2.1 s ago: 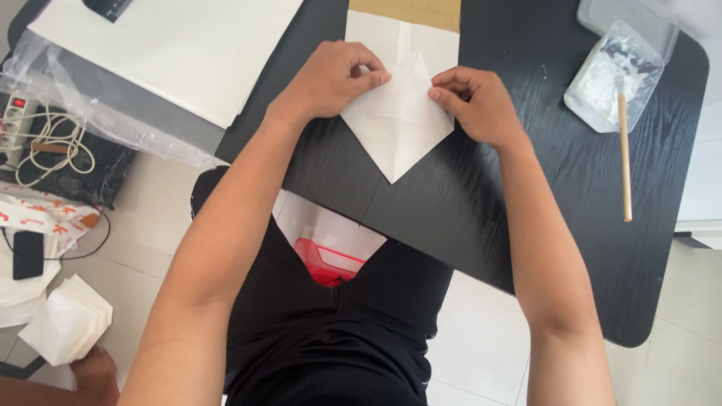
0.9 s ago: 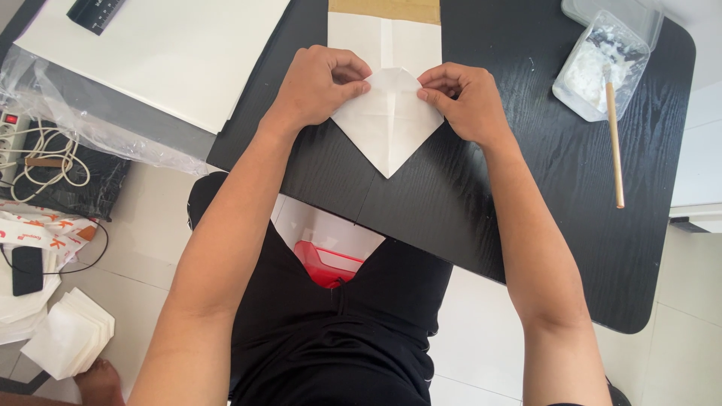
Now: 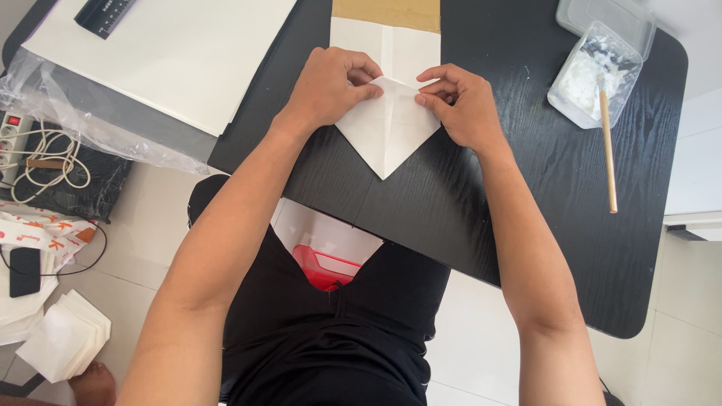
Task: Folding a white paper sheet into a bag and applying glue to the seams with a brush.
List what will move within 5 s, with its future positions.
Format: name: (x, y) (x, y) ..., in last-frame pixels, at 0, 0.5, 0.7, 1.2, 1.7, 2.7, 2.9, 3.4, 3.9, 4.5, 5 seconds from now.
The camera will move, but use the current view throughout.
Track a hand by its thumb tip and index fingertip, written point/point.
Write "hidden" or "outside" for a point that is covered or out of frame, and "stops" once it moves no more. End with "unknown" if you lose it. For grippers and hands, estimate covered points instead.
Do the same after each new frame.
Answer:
left hand: (373, 93)/(377, 78) (379, 91)/(383, 77) (389, 90)/(389, 73) (389, 91)/(392, 79) (399, 82)/(396, 72) (380, 85)/(377, 76) (361, 97)/(357, 87) (371, 90)/(367, 81) (355, 101)/(358, 88) (355, 110)/(368, 107) (366, 116)/(377, 117)
right hand: (421, 100)/(421, 81) (421, 100)/(421, 80) (420, 100)/(420, 80) (420, 100)/(420, 82) (418, 100)/(418, 88) (416, 103)/(416, 94) (417, 103)/(417, 95) (416, 103)/(416, 95) (416, 103)/(415, 98) (422, 111)/(411, 106) (421, 119)/(408, 117)

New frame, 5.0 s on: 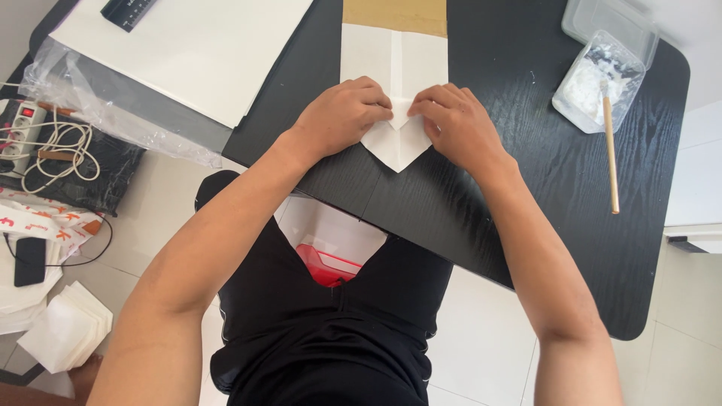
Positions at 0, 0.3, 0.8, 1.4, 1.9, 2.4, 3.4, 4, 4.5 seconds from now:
wooden-handled glue brush: (610, 145) (610, 145) (610, 145) (610, 145) (626, 144) (689, 97) (661, 107) (598, 132) (478, 180)
left hand: (374, 114)/(385, 116) (379, 118)/(390, 128) (374, 120)/(388, 133) (363, 114)/(395, 110) (370, 114)/(368, 105) (369, 113)/(377, 99) (367, 105)/(375, 95) (364, 108)/(376, 90) (364, 112)/(376, 88)
right hand: (428, 119)/(415, 116) (425, 133)/(405, 127) (422, 137)/(402, 133) (499, 182)/(500, 152) (620, 152)/(647, 138) (706, 88)/(694, 90) (687, 100)/(680, 100) (656, 159)/(631, 151) (492, 191)/(497, 183)

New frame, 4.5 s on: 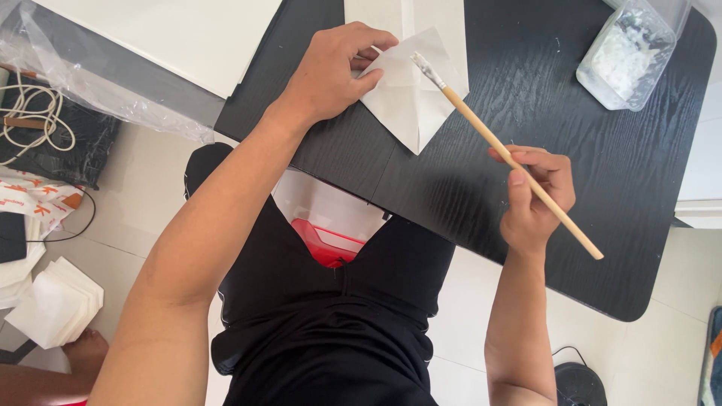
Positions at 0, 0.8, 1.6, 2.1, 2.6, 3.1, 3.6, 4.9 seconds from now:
wooden-handled glue brush: (505, 155) (484, 146) (480, 146) (479, 148) (468, 153) (475, 154) (623, 73) (552, 0)
left hand: (376, 73)/(392, 45) (379, 72)/(395, 42) (378, 74)/(394, 29) (379, 75)/(392, 18) (378, 75)/(391, 16) (378, 74)/(391, 16) (373, 71)/(388, 12) (368, 68)/(387, 35)
right hand: (515, 167)/(521, 158) (486, 157)/(491, 151) (480, 155)/(485, 151) (479, 155)/(484, 153) (469, 157)/(475, 156) (476, 155)/(478, 152) (644, 92)/(647, 80) outside

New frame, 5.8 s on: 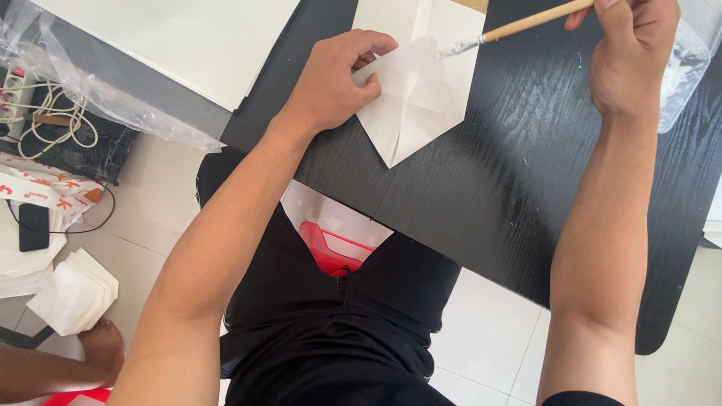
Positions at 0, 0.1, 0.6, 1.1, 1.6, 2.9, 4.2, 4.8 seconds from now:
wooden-handled glue brush: (557, 12) (559, 18) (557, 14) (557, 13) (553, 10) (613, 39) (497, 152) (487, 156)
right hand: outside outside outside outside outside (637, 41)/(644, 30) (478, 135)/(484, 134) (470, 139)/(472, 139)

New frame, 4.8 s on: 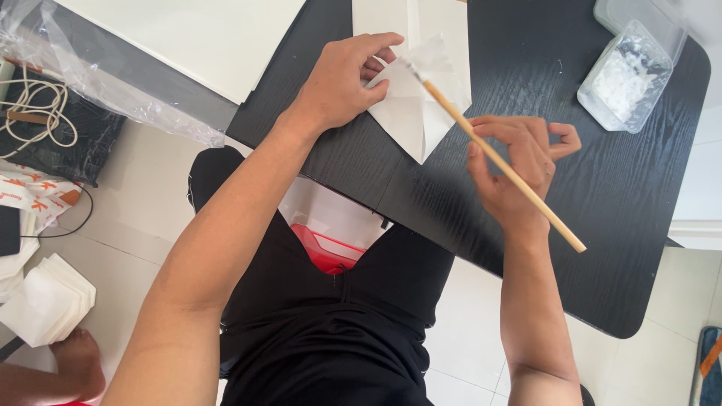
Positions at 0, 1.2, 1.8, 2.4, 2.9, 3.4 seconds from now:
wooden-handled glue brush: (490, 152) (598, 28) (578, 47) (577, 46) (576, 47) (579, 54)
left hand: (382, 83)/(398, 39) (369, 72)/(388, 29) stops
right hand: (474, 135)/(476, 136) (612, 24)/(616, 18) (566, 34)/(573, 31) (562, 37)/(567, 32) (558, 38)/(567, 34) (558, 42)/(564, 41)

